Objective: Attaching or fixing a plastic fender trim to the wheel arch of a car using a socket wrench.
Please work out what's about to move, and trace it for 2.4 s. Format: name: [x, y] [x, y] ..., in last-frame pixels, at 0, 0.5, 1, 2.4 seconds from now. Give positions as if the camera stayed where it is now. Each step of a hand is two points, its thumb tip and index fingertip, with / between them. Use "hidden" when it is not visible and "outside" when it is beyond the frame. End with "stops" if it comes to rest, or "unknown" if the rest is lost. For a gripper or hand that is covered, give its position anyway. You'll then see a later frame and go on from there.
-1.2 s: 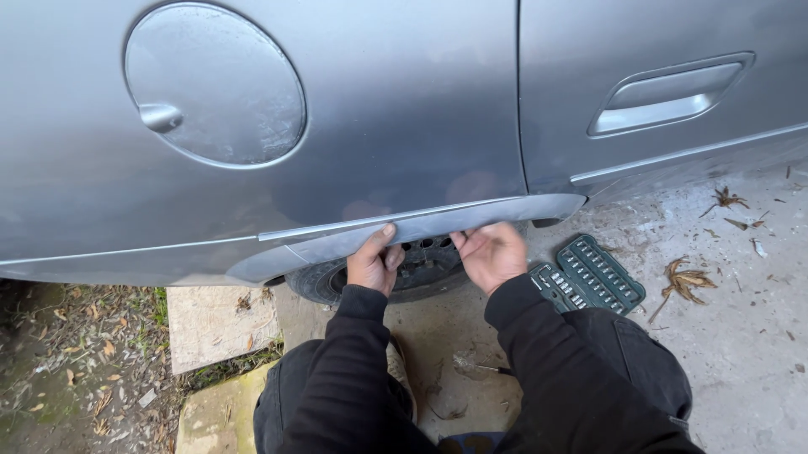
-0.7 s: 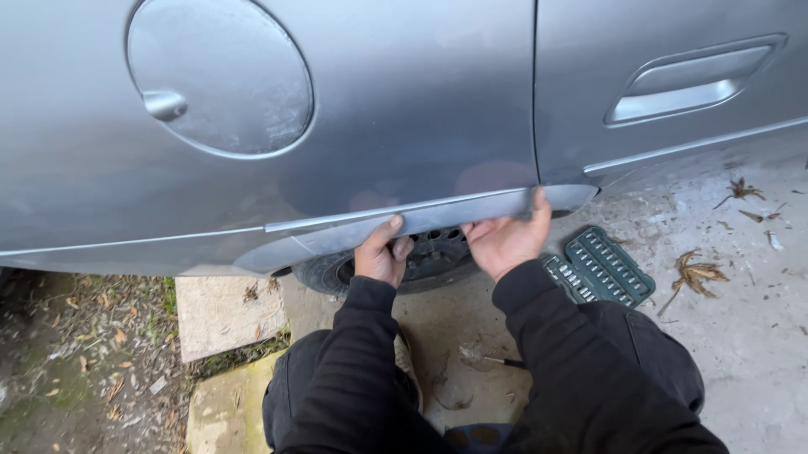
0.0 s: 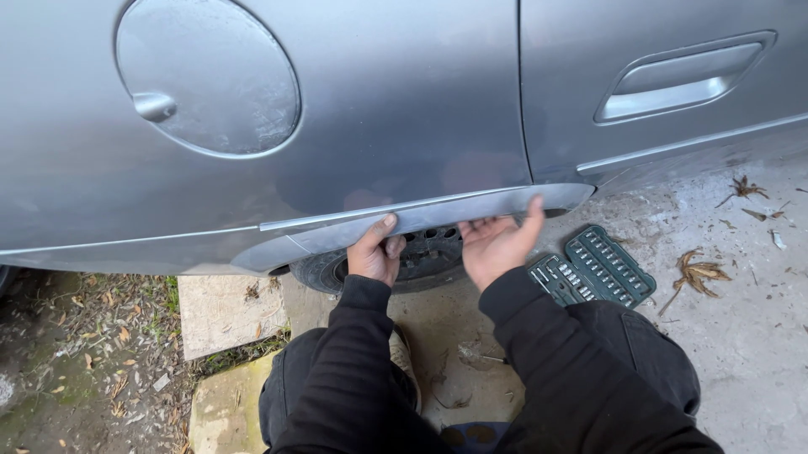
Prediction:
right hand: [537, 200]/[485, 194] [555, 183]/[496, 168] [552, 181]/[495, 165] [473, 207]/[476, 202]

